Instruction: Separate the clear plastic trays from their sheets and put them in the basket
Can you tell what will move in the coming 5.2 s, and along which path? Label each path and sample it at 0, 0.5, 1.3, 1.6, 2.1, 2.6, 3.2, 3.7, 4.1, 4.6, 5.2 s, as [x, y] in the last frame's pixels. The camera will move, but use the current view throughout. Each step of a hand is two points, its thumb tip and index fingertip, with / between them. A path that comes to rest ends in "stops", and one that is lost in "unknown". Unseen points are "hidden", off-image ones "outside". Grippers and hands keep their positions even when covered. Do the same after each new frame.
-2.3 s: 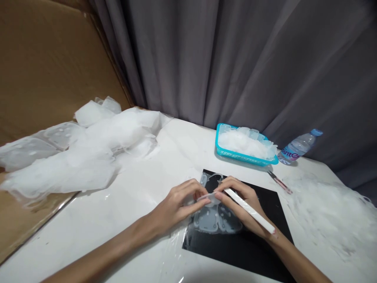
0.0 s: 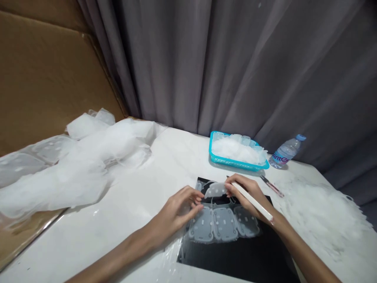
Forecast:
white pen-like tool: [252, 201] [265, 177] [293, 266] [302, 261] [277, 245] [240, 204] [232, 217] [231, 226] [233, 228] [254, 179] [258, 205]
clear plastic sheet of trays: [224, 221] [224, 218] [231, 226] [237, 228] [230, 231] [228, 230] [225, 230] [222, 232] [223, 233] [232, 225] [231, 227]
small clear plastic tray: [199, 187] [199, 187] [202, 193] [206, 196] [208, 198] [206, 197] [205, 196] [206, 196] [207, 196] [228, 170] [203, 207]
small clear plastic tray: hidden hidden [268, 246] [277, 246] hidden hidden hidden [266, 240] stops
left hand: [203, 206]/[205, 201] [206, 230]/[217, 207] [200, 212]/[200, 204] [214, 222]/[213, 212] [211, 223]/[216, 205] [204, 224]/[208, 214] [204, 222]/[206, 215] [205, 222]/[207, 216] [203, 221]/[207, 216] [205, 221]/[208, 220] [208, 199]/[208, 205]
right hand: [227, 185]/[226, 190] [259, 158]/[254, 157] [278, 245]/[266, 230] [286, 239]/[277, 234] [244, 213]/[232, 199] [214, 207]/[213, 211] [211, 211]/[211, 216] [212, 212]/[208, 216] [212, 213]/[210, 214] [239, 164]/[235, 167] [230, 183]/[217, 191]

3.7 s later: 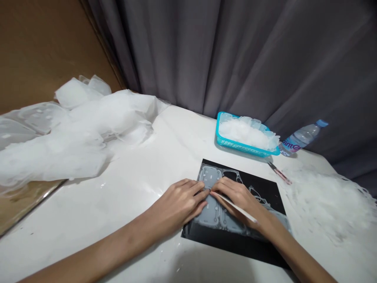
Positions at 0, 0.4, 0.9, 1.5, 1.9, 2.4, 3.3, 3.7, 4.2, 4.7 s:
white pen-like tool: [236, 208] [238, 209] [264, 163] [270, 189] [234, 188] [229, 172] [246, 182] [250, 183] [248, 182] [250, 179]
clear plastic sheet of trays: [226, 212] [227, 214] [237, 206] [238, 209] [233, 210] [239, 209] stops
small clear plastic tray: [210, 177] [211, 177] [235, 152] [207, 187] [206, 187] [227, 211] [213, 187] [214, 186] [214, 186] [217, 179]
left hand: [208, 202]/[210, 196] [206, 201]/[210, 196] [208, 201]/[211, 200] [213, 180]/[211, 186] [212, 183]/[212, 188] [216, 223]/[231, 222] [210, 171]/[222, 180] [210, 172]/[223, 181] [206, 167]/[223, 180] [193, 163]/[214, 172]
right hand: [216, 193]/[211, 196] [216, 194]/[213, 195] [249, 146]/[243, 149] [239, 165]/[223, 173] [210, 178]/[213, 182] [222, 162]/[223, 169] [224, 176]/[222, 180] [226, 176]/[224, 180] [225, 175]/[223, 179] [230, 171]/[228, 175]

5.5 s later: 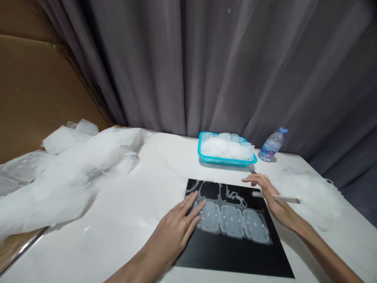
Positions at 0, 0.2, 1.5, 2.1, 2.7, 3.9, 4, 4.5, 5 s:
white pen-like tool: [277, 197] [279, 214] [286, 240] [291, 256] [297, 272] [306, 257] [309, 244] [259, 225] [253, 208]
clear plastic sheet of trays: [221, 214] [219, 213] [219, 204] [220, 205] [217, 204] [214, 201] [212, 199] [216, 204] [214, 204]
small clear plastic tray: [256, 226] [256, 226] [247, 214] [248, 214] [246, 214] [230, 213] [228, 213] [234, 230] [246, 247]
left hand: [198, 219]/[207, 200] [193, 217]/[203, 200] [243, 261]/[251, 234] [243, 258]/[250, 235] [240, 255]/[249, 232] [232, 210]/[228, 217] [230, 211]/[228, 212] [239, 217]/[235, 227] [236, 248]/[239, 251]
right hand: [261, 183]/[244, 183] [266, 198]/[248, 203] [257, 235]/[255, 238] [258, 234]/[252, 240] [255, 236]/[247, 229] [259, 238]/[239, 234] [269, 212]/[246, 211] [241, 215]/[242, 223] [253, 200]/[253, 205]

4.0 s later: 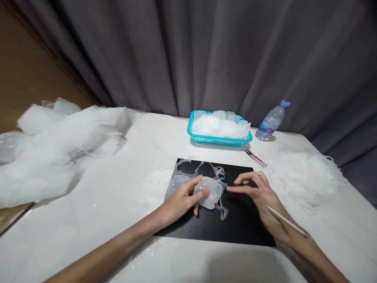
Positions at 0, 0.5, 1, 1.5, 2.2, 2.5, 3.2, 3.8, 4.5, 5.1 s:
white pen-like tool: [287, 222] [240, 203] [238, 187] [231, 216] [231, 221] [235, 214] [233, 215] [234, 225] stops
clear plastic sheet of trays: [190, 179] [194, 184] [197, 184] [194, 178] [203, 179] [200, 177] [200, 177] stops
small clear plastic tray: [209, 193] [212, 208] [221, 225] [203, 197] [203, 195] [208, 198] [209, 195] [208, 192] stops
left hand: [212, 190]/[212, 191] [220, 196]/[217, 205] [213, 224]/[217, 227] [204, 184]/[208, 188] [202, 184]/[209, 183] [192, 172]/[215, 181] [181, 166]/[217, 178] [178, 165]/[215, 175] [173, 164]/[212, 172] [175, 166]/[212, 172]
right hand: [249, 191]/[227, 190] [223, 193]/[224, 201] [239, 179]/[239, 184] [222, 205]/[225, 198] [226, 200]/[227, 203] [231, 194]/[230, 195] [229, 196]/[229, 195] [225, 208]/[226, 203] [228, 199]/[229, 205] [224, 209]/[227, 207]

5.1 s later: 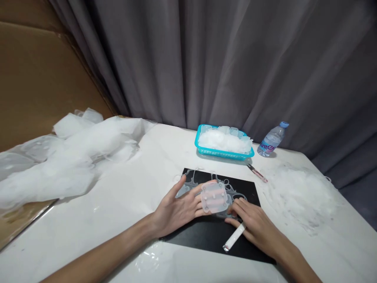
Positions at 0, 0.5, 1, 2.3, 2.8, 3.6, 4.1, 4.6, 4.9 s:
white pen-like tool: [234, 237] [236, 234] [231, 230] [258, 221] [256, 225] [253, 230] [254, 231] [256, 231] [255, 234]
clear plastic sheet of trays: [205, 183] [204, 184] [205, 198] [201, 192] stops
left hand: [187, 174]/[219, 181] [187, 174]/[218, 181] [219, 195]/[220, 190] [216, 242]/[226, 217] [215, 235]/[225, 217] stops
right hand: [228, 219]/[230, 218] [231, 214]/[230, 216] [228, 212]/[227, 212] [233, 210]/[231, 211] [232, 218]/[231, 221] [231, 219]/[226, 221] [231, 219]/[225, 221] [234, 220]/[229, 223] [232, 222]/[227, 224]

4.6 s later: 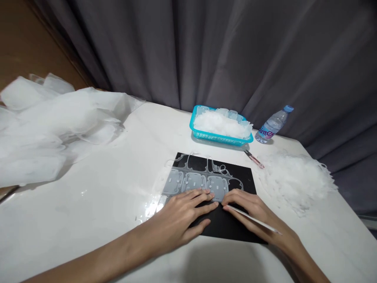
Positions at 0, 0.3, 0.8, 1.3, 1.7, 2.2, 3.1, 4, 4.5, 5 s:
white pen-like tool: [252, 219] [250, 221] [248, 231] [251, 236] [245, 208] [268, 206] [229, 206] [245, 205] [238, 200] [253, 199]
clear plastic sheet of trays: [194, 180] [194, 180] [194, 180] [193, 178] [192, 179] [195, 179] [192, 195] [192, 193] [191, 200] [191, 200]
left hand: [209, 222]/[221, 205] [208, 221]/[221, 205] [205, 220]/[220, 203] [208, 220]/[220, 203] [208, 219]/[220, 203] [206, 203]/[212, 205] [223, 192]/[212, 180] [225, 187]/[215, 178] [229, 195]/[223, 189] [228, 191]/[223, 193]
right hand: [229, 208]/[224, 211] [227, 209]/[221, 211] [225, 208]/[217, 208] [226, 200]/[216, 188] [225, 190]/[214, 182] [243, 192]/[232, 203] [225, 193]/[226, 189] [229, 189]/[226, 194] [230, 186]/[230, 194] [231, 193]/[227, 191]

